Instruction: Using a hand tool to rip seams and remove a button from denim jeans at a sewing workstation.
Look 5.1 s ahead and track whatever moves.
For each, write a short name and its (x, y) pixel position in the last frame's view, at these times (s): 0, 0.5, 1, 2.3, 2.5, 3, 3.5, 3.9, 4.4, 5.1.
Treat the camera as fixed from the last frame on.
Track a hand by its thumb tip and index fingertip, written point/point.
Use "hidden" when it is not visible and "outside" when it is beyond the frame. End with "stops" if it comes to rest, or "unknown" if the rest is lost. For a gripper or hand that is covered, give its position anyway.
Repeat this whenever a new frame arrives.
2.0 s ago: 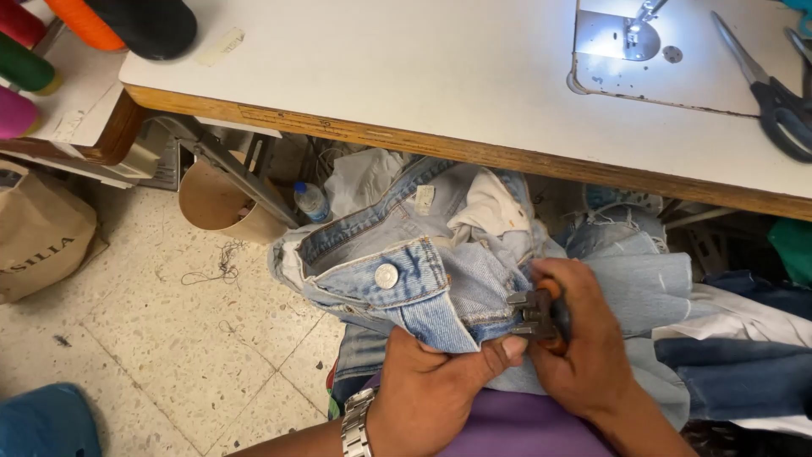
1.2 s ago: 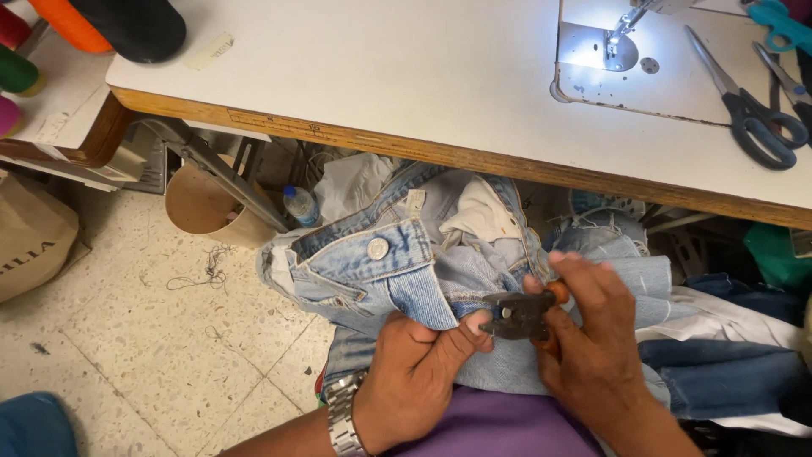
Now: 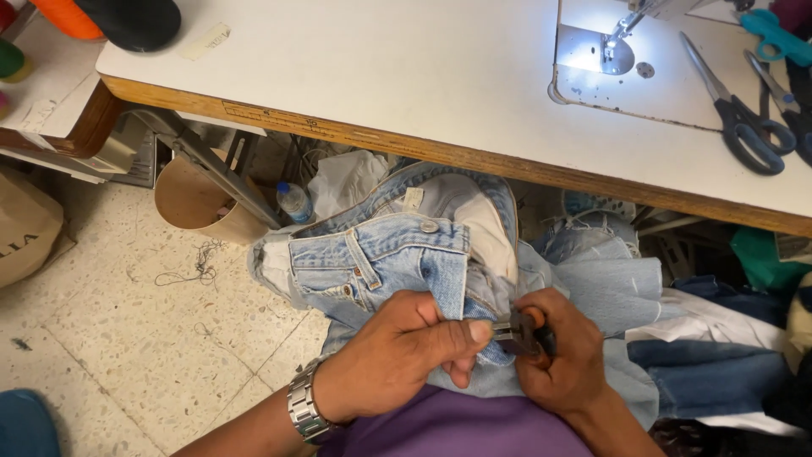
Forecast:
light blue denim jeans: (406, 267) (413, 270) (409, 286) (414, 274) (414, 273) (406, 274) (410, 288) (412, 290) (455, 274) (483, 265)
orange-handled pliers: (527, 333) (552, 341) (530, 340) (550, 339) (552, 342) (551, 350) (561, 346) (558, 355) (632, 393) (615, 360)
left hand: (489, 325)/(471, 374) (492, 360)/(459, 371) (486, 368)/(461, 353) (505, 366)/(472, 395) (508, 358)/(447, 383) (518, 359)/(476, 386) (509, 388)/(476, 350) (508, 393)/(501, 361) (606, 406)/(552, 412) (601, 349)/(569, 387)
right hand: (535, 327)/(519, 307) (577, 340)/(556, 305) (537, 353)/(533, 330) (548, 330)/(538, 299) (567, 333)/(555, 308) (550, 340)/(550, 350) (567, 342)/(555, 328) (568, 333)/(553, 302) (579, 402)/(576, 382) (619, 350)/(634, 369)

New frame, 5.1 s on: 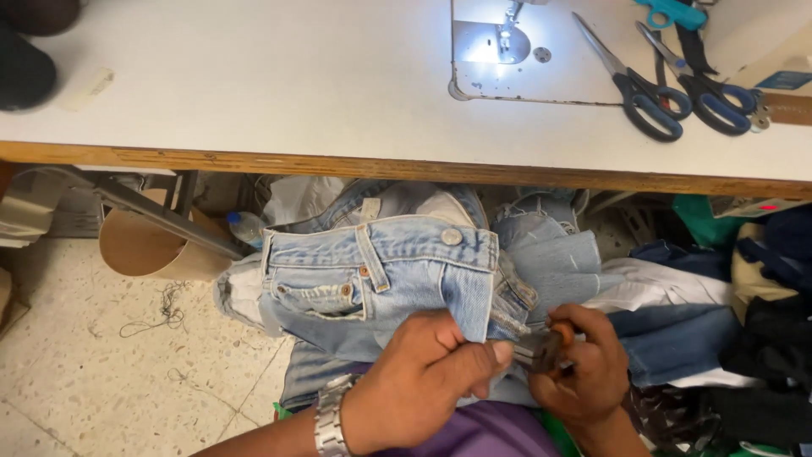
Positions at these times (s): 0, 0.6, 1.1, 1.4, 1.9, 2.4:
light blue denim jeans: (387, 279) (351, 280) (342, 293) (336, 298) (338, 307) (340, 298)
orange-handled pliers: (548, 349) (523, 335) (509, 330) (512, 335) (506, 355) (521, 352)
left hand: (508, 347)/(483, 391) (467, 347)/(428, 379) (454, 349)/(391, 405) (459, 365)/(448, 342) (455, 376)/(444, 370) (458, 374)/(441, 386)
right hand: (552, 338)/(567, 355) (533, 307)/(553, 302) (484, 382)/(472, 336) (517, 357)/(493, 335) (500, 369)/(489, 377) (509, 353)/(514, 315)

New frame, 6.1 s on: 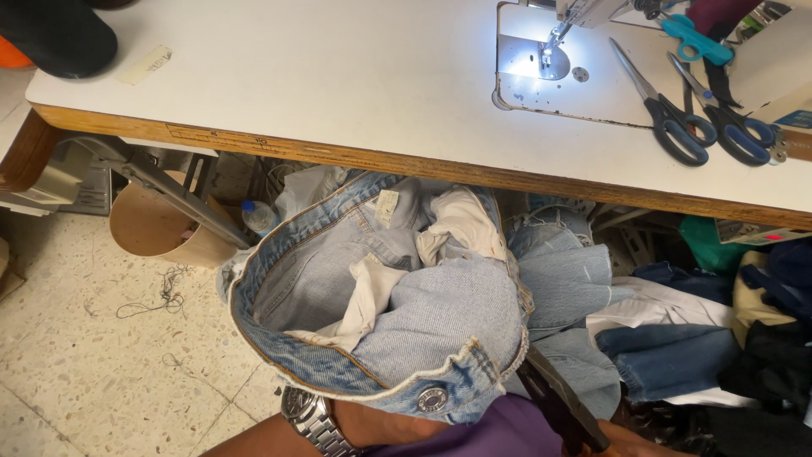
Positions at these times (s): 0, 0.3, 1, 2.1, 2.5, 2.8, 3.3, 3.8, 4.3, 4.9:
light blue denim jeans: hidden (387, 278) (399, 284) (332, 246) (335, 250) (339, 270) (363, 291) (373, 267) (374, 282) (387, 280)
orange-handled pliers: hidden (562, 407) (690, 364) (590, 142) stops

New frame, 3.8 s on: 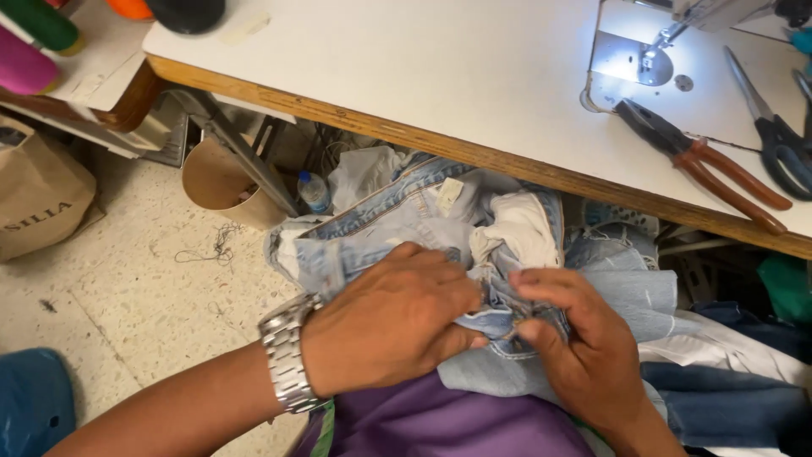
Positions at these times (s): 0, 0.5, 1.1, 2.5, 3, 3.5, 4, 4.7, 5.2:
light blue denim jeans: (438, 248) (435, 262) (450, 263) (444, 250) (444, 255) (443, 257) (438, 263) (452, 268) (455, 274)
left hand: (480, 345)/(458, 321) (476, 338)/(460, 344) (481, 312)/(485, 318) (468, 300)/(463, 288) (470, 314)/(476, 316) (493, 324)/(479, 331) (517, 372)/(513, 363) (486, 365)/(479, 354) (429, 302)/(425, 311)
right hand: (519, 330)/(515, 295) (475, 365)/(508, 327) (517, 347)/(511, 338) (490, 303)/(514, 322) (521, 300)/(527, 289) (503, 324)/(524, 344) (516, 301)/(529, 337) (595, 321)/(594, 339) (553, 284)/(549, 266)

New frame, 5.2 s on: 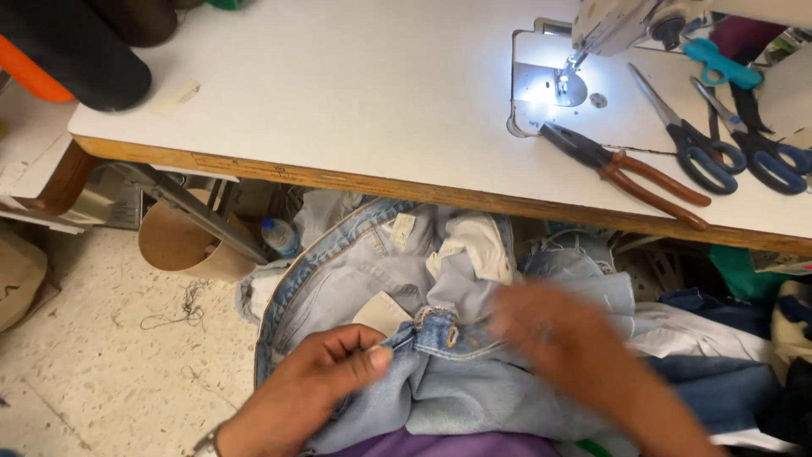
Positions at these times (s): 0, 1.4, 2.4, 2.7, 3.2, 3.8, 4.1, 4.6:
light blue denim jeans: (412, 317) (439, 314) (403, 296) (392, 287) (385, 302) (400, 284) (390, 292) (384, 295)
orange-handled pliers: (613, 165) (587, 217) (494, 296) (461, 329) (414, 390) (451, 324) (430, 342) (492, 327)
left hand: (389, 351)/(388, 361) (463, 215)/(475, 219) (413, 319)/(421, 319) (415, 299)/(407, 333) (376, 335)/(365, 338) (412, 304)/(399, 304) (391, 346)/(367, 341) (416, 325)/(397, 322)
right hand: (509, 312)/(503, 295) (516, 283)/(542, 269) (474, 331)/(478, 314) (449, 347)/(463, 346) (421, 388)/(434, 388) (443, 355)/(447, 342) (431, 366)/(434, 352) (508, 341)/(489, 320)

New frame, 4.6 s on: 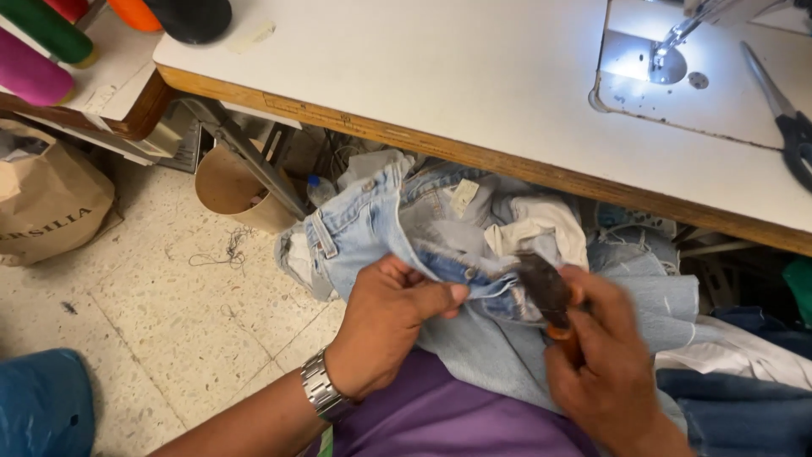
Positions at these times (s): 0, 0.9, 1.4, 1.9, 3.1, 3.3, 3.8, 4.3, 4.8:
light blue denim jeans: (438, 260) (436, 253) (442, 250) (449, 254) (453, 251) (456, 252) (451, 254) (465, 255) (449, 262)
orange-handled pliers: (554, 305) (550, 294) (546, 294) (548, 310) (574, 293) (566, 288) (546, 307) (597, 299) (567, 315)
left hand: (466, 294)/(447, 289) (497, 299)/(466, 297) (495, 296)/(489, 287) (516, 298)/(464, 308) (530, 280)/(507, 272) (530, 277)/(510, 270) (523, 275)/(496, 268) (537, 322)/(539, 341) (538, 317)/(525, 313)
right hand: (560, 324)/(544, 300) (574, 327)/(558, 271) (583, 326)/(567, 298) (537, 332)/(559, 274) (598, 276)/(606, 278) (565, 281)/(594, 247) (534, 319)/(562, 282) (617, 261)/(618, 248) (579, 340)/(577, 317)

